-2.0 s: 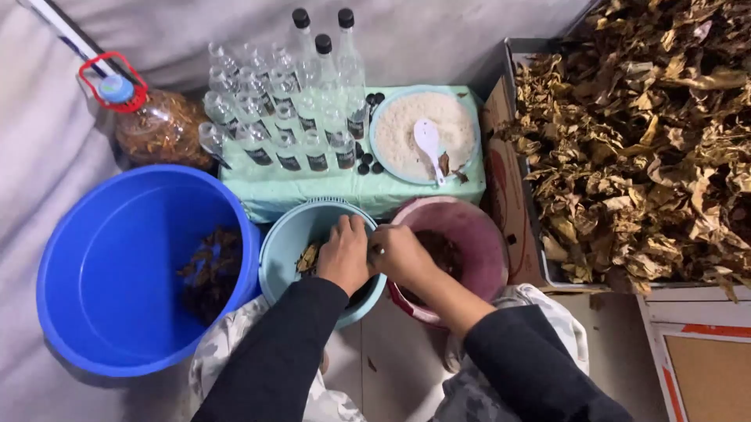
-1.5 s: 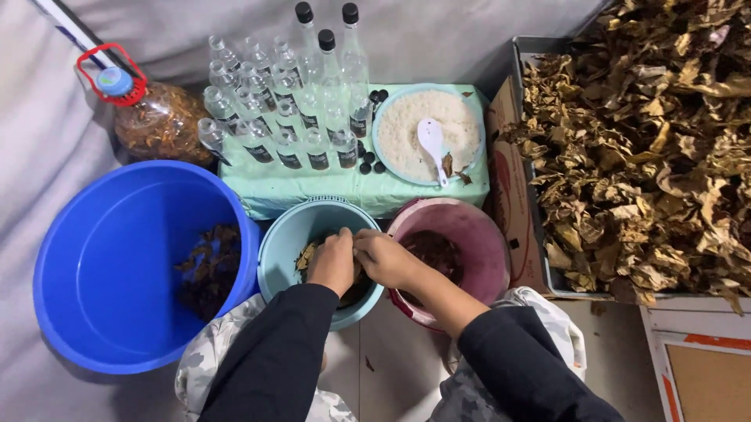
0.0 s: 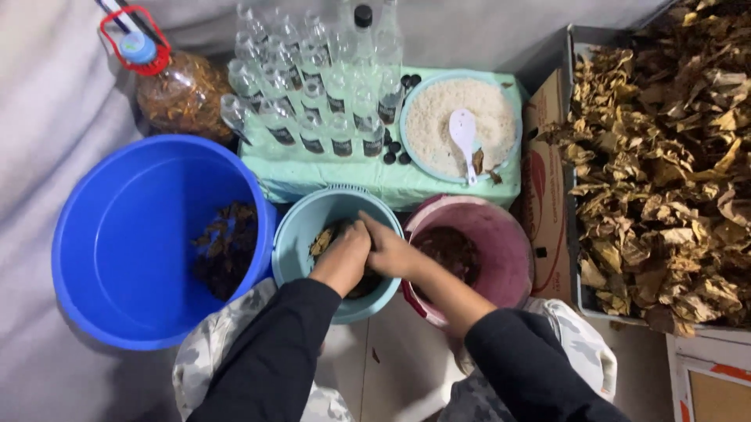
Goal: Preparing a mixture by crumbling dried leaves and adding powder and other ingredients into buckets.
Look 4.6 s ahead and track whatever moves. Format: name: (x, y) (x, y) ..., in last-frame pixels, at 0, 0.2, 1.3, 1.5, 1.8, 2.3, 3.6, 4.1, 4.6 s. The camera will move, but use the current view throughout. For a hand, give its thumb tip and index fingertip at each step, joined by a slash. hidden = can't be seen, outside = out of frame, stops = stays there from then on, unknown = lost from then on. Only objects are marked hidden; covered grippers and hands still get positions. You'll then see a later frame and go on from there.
left hand: (358, 242)/(359, 238) (348, 244)/(352, 209) (363, 241)/(360, 258) (359, 237)/(356, 256) (356, 237)/(355, 246) (360, 238)/(359, 247) (358, 237)/(355, 253) (361, 238)/(359, 239) (359, 240)/(357, 235)
right hand: (368, 260)/(359, 214) (364, 248)/(352, 214) (380, 252)/(377, 254) (377, 250)/(381, 256) (374, 239)/(374, 243) (377, 241)/(379, 241) (377, 247)/(377, 247) (375, 240)/(371, 237) (373, 240)/(369, 235)

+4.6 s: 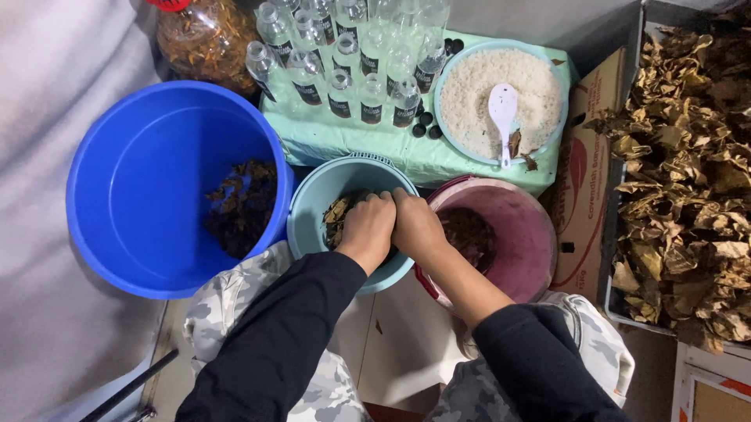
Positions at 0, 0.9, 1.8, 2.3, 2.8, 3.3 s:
left hand: (380, 217)/(378, 211) (380, 214)/(381, 213) (372, 205)/(377, 195) (355, 207)/(353, 224) (339, 208)/(340, 212) (336, 212)/(332, 197)
right hand: (395, 218)/(392, 212) (397, 217)/(392, 213) (389, 212)/(392, 200) (366, 211)/(374, 221) (337, 207)/(347, 213) (329, 217)/(330, 193)

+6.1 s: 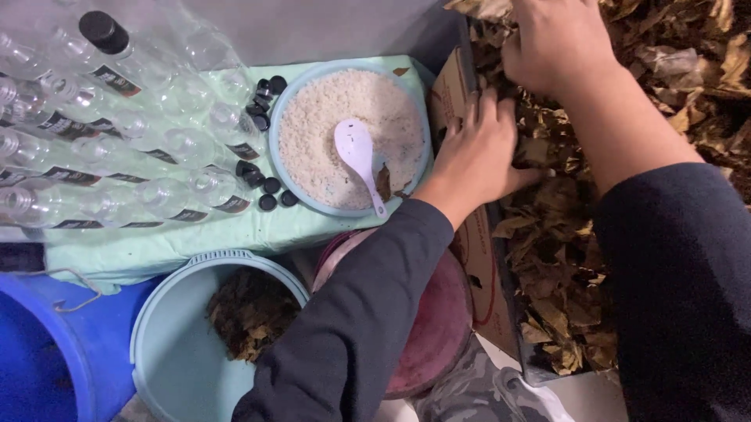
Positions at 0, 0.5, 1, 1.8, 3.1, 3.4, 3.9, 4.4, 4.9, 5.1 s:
bunch of dried brown leaves: hidden hidden hidden (267, 368) (322, 334) (319, 323) (324, 317) (309, 327) (294, 338) (300, 331)
broad tan dried leaf: hidden hidden hidden (359, 187) (340, 163) (338, 144) (349, 137) (285, 322) hidden hidden
left hand: (539, 174)/(503, 100) (544, 181)/(512, 103) (459, 183)/(434, 139) (255, 409)/(252, 359) (305, 355)/(297, 348) (309, 336)/(296, 335) (318, 335)/(300, 324) (281, 350)/(265, 295) (282, 329)/(275, 298) (286, 326)/(281, 319)

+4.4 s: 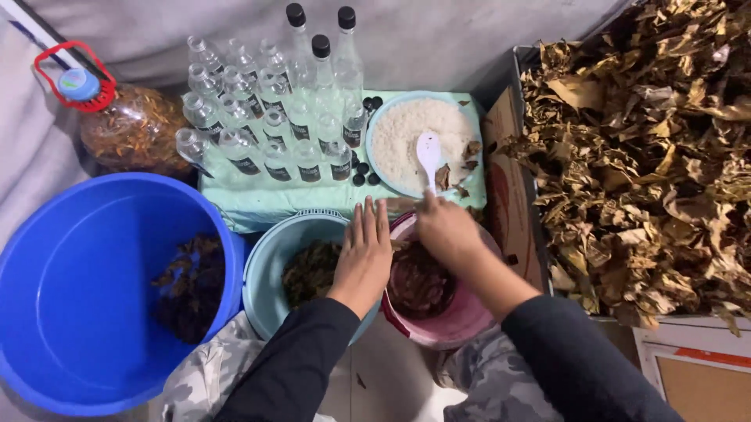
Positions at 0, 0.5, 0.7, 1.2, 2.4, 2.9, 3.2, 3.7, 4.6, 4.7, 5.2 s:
bunch of dried brown leaves: (391, 248) (381, 252) (386, 247) (399, 236) (401, 236) (399, 239) (365, 245) (350, 254) (340, 258) (339, 249) hidden
small brown leaf scrap: (442, 177) (442, 177) (442, 177) (442, 177) hidden (438, 151) (375, 196) hidden hidden hidden hidden
left hand: (381, 245)/(381, 201) (370, 250)/(367, 229) (373, 249)/(367, 247) (372, 246)/(369, 251) (377, 242)/(371, 248) (370, 247)/(368, 242) (343, 254)/(343, 214) (332, 260)/(332, 243) (343, 275)/(335, 256) (335, 258)/(332, 253) (321, 260)/(323, 240)
right hand: (425, 219)/(424, 217) (383, 267)/(381, 233) (394, 266)/(381, 242) (445, 193)/(451, 178) (470, 158)/(473, 155) (434, 165)/(435, 163) (372, 219)/(376, 212) (344, 262)/(340, 253) (343, 238)/(313, 240) (347, 223)/(312, 246) (333, 261)/(312, 250)

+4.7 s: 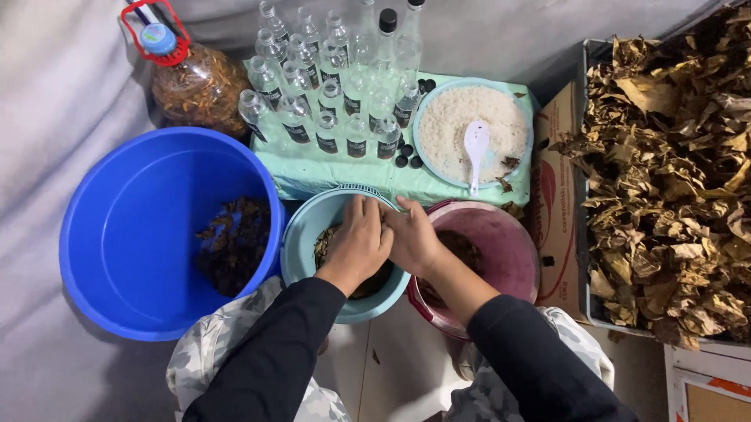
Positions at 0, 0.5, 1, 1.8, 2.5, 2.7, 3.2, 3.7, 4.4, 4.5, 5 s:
left hand: (380, 227)/(378, 222) (365, 228)/(369, 210) (356, 237)/(366, 194) (359, 236)/(358, 247) (356, 239)/(353, 253) (356, 230)/(355, 233) (357, 234)/(357, 244) (357, 232)/(357, 238) (354, 227)/(353, 235) stops
right hand: (399, 194)/(363, 212) (377, 231)/(357, 218) (377, 249)/(365, 231) (383, 246)/(375, 228) (372, 252)/(377, 241) (372, 239)/(372, 227) (371, 235)/(381, 240) (378, 236)/(378, 231) (374, 235)/(374, 224) (372, 232)/(371, 224) (366, 239)/(383, 239)

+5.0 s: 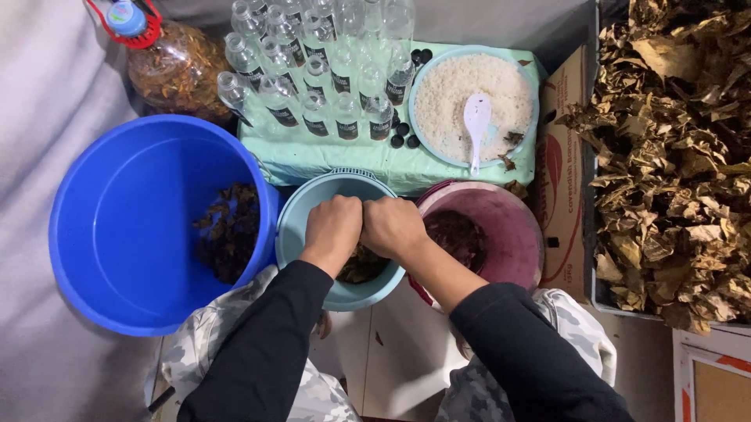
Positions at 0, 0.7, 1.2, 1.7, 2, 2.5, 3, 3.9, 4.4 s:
left hand: (347, 214)/(346, 228) (349, 217)/(350, 233) (344, 220)/(345, 212) (348, 225)/(347, 228) (342, 216)/(344, 204) (350, 215)/(351, 211) (348, 210)/(349, 203) (559, 133)/(575, 102) (547, 161)/(554, 149)
right hand: (358, 228)/(377, 227) (368, 223)/(373, 226) (370, 220)/(367, 211) (366, 225)/(370, 220) (369, 218)/(368, 205) (370, 219)/(374, 213) (364, 220)/(370, 193) (632, 52)/(663, 39) (673, 70)/(664, 70)

